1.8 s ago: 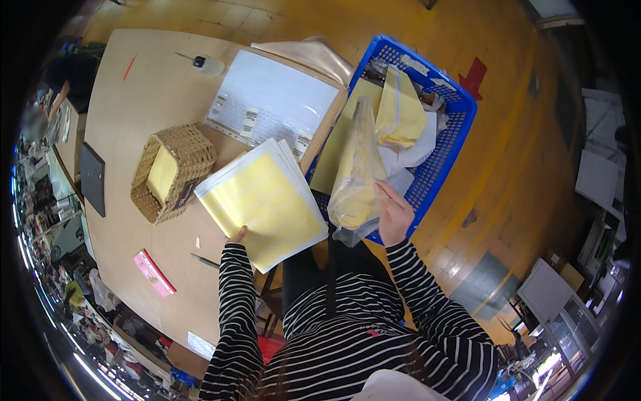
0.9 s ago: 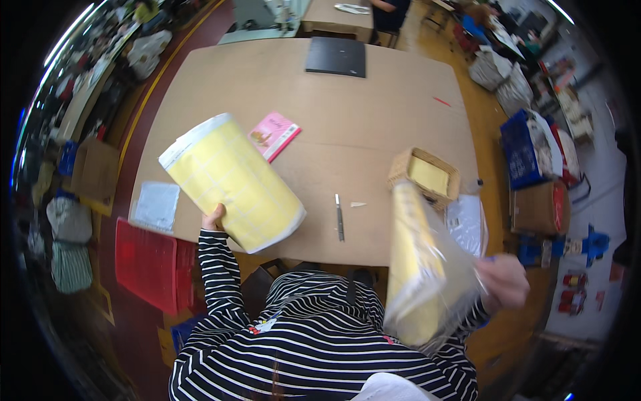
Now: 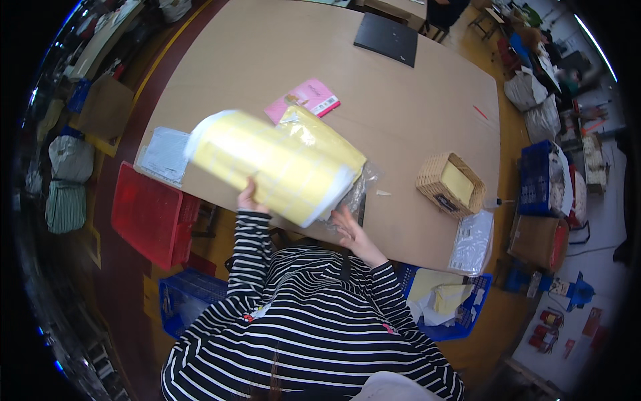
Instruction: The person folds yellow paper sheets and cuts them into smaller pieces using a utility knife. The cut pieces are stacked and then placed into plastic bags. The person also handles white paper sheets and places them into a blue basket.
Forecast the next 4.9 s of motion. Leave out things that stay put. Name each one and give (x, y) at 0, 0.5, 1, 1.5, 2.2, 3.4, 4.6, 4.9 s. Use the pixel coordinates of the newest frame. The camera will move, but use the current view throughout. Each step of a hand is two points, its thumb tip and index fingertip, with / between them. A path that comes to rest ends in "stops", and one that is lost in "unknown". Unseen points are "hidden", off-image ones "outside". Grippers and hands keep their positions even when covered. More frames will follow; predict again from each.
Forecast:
stack of white-edged yellow sheets: (268, 166) (389, 224) (405, 222) (399, 223) (404, 224) (411, 225) (388, 225) (387, 207)
clear bag of yellow pieces: (325, 143) (311, 163) (311, 163) (309, 160) (305, 160) stops
left hand: (248, 177)/(257, 170) (382, 240)/(375, 239) (332, 226)/(337, 216) (324, 215)/(330, 207) (365, 209)/(363, 203) (374, 212)/(369, 205) (333, 209)/(335, 192) (321, 210)/(330, 194)
right hand: (340, 240)/(342, 209) (405, 260)/(407, 253) (420, 253)/(425, 244) (415, 247)/(417, 243) (423, 244)/(422, 239) (453, 252)/(454, 238) (417, 231)/(414, 224) (415, 213)/(412, 207)

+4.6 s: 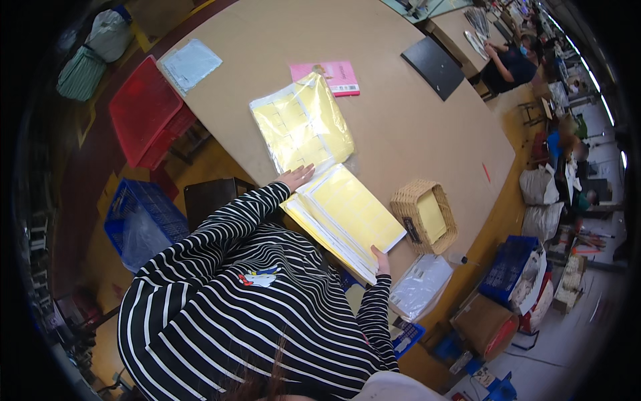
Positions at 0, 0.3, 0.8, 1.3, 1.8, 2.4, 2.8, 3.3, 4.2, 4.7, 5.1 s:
stack of white-edged yellow sheets: (346, 220) (353, 203) (346, 197) (333, 179) (327, 168) (301, 123) stops
left hand: (304, 183)/(314, 169) (292, 178)/(308, 168) (298, 188)/(319, 174) (297, 200)/(325, 181) (300, 208)/(330, 189) (290, 201)/(319, 188) (295, 212)/(309, 214) (297, 231)/(305, 234) (299, 276)/(307, 275) (356, 287)/(360, 276) (355, 269)/(373, 262)
right hand: (372, 245)/(372, 239) (378, 227)/(378, 222) (367, 222)/(371, 217) (354, 208)/(357, 203) (350, 205)/(355, 195) (327, 189)/(332, 184) (338, 261)/(340, 257) (320, 314)/(322, 311) (340, 305)/(353, 315) (319, 307)/(325, 296) (326, 300)/(327, 291)

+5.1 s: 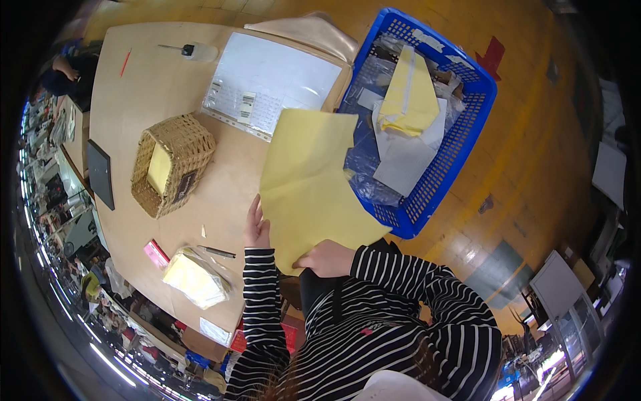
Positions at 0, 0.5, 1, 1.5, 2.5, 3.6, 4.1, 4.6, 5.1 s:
large plain yellow sheet: (312, 190) (285, 211) (226, 278) (192, 316) (163, 336) (165, 340) (200, 240) (230, 248) (212, 241)
left hand: (269, 222)/(255, 195) (250, 246)/(238, 216) (219, 261)/(209, 258) (169, 347)/(160, 347) (146, 341)/(145, 332) (165, 346)/(161, 345) (216, 258)/(197, 261) (227, 264)/(216, 253) (232, 271)/(213, 263)
right hand: (310, 263)/(297, 263) (296, 231)/(290, 223) (283, 336)/(277, 330) (157, 237)/(151, 222) (137, 279)/(131, 275) (170, 291)/(153, 272) (213, 204)/(212, 195) (245, 206)/(246, 200) (229, 201)/(232, 197)

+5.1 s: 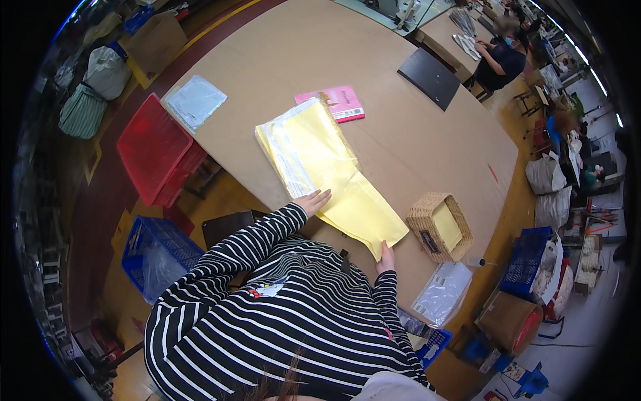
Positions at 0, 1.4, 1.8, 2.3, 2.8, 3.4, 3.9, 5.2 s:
large plain yellow sheet: (359, 211) (313, 153) stops
bundle of yellow and white papers: (395, 343) (395, 343) (395, 343) (395, 343) (395, 343) (398, 338) (398, 344) (344, 295)
left hand: (312, 208)/(330, 193) (327, 213)/(338, 202) (302, 216)/(323, 197) (307, 204)/(319, 187) (296, 211)/(302, 194) (316, 288)/(319, 284) (386, 327)/(392, 313) (333, 281)/(337, 273)
right hand: (384, 240)/(381, 236) (332, 185)/(330, 183) (342, 219)/(340, 221) (334, 335)/(333, 332) (362, 336)/(361, 339) (384, 342)/(378, 344) (369, 348)/(381, 344) (385, 301)/(401, 305)

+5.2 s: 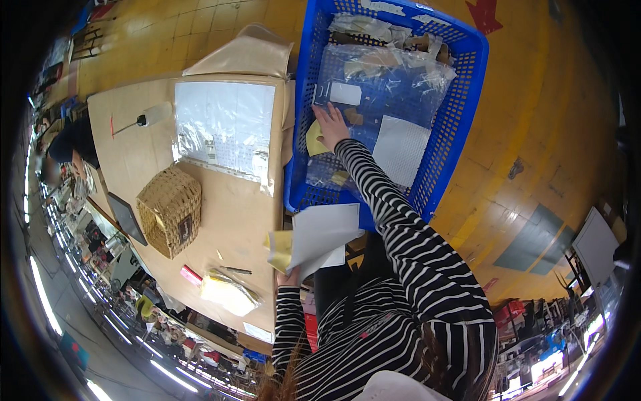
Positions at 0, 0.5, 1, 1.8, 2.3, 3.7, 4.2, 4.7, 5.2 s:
bundle of yellow and white papers: (312, 241) (329, 244) (339, 245) (350, 249) (346, 252) (314, 271) (293, 272) (293, 277) (297, 279)
small yellow paper piece: (317, 139) (325, 230) hidden hidden hidden hidden hidden hidden hidden
white grid-patterned sheet: (401, 150) (401, 150) (392, 166) (377, 197) (339, 233) (260, 215) (228, 217) (224, 228) (214, 234)
left hand: (297, 265)/(290, 256) (312, 253)/(314, 247) (312, 264)/(303, 250) (330, 262)/(336, 258) (327, 262)/(338, 256) (335, 267)/(334, 259) (316, 274)/(313, 268) (318, 275)/(316, 268) (321, 274)/(319, 267)
right hand: (322, 136)/(317, 108) (338, 216)/(327, 216) (405, 140)/(406, 127) (385, 188)/(385, 183) (352, 219)/(352, 215) (301, 191)/(299, 194) (275, 214)/(270, 219) (273, 224)/(267, 228) (266, 232)/(256, 239)

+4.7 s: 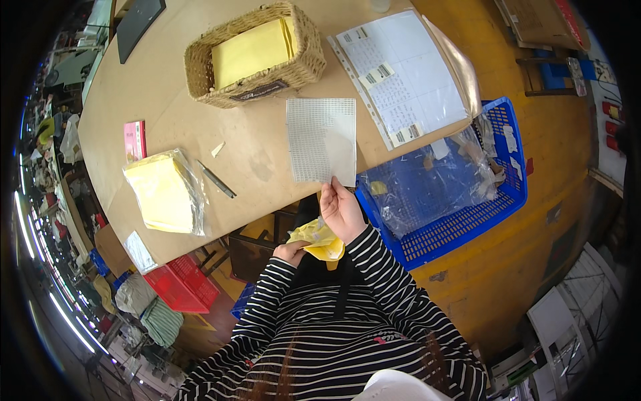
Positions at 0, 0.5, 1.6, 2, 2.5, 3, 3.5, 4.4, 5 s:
bundle of yellow and white papers: (317, 241) (319, 245) (387, 246) (421, 254) (418, 252) (346, 152) (319, 174) stops
white grid-patterned sheet: (322, 140) (323, 137) (374, 128) (374, 128) (374, 128) (374, 128) (374, 128) hidden hidden
empty clear bag with white label: (431, 180) (431, 180) (422, 174) (417, 175) (419, 172) (425, 172) (483, 216) (541, 301) (463, 243)
left hand: (306, 250)/(307, 243) (307, 251)/(310, 243) (310, 243)/(312, 235) (326, 246)/(330, 239) (315, 246)/(317, 239) (273, 151)/(265, 154) (268, 157)/(234, 155) (535, 235)/(541, 191) (334, 214)/(347, 198)
right hand: (338, 178)/(331, 177) (331, 180)/(319, 178) (425, 203)/(432, 208) (418, 199)/(427, 214) (425, 204)/(426, 213) (438, 197)/(434, 198) (503, 237)/(507, 222) (528, 354)/(529, 348) (503, 286)/(514, 268)

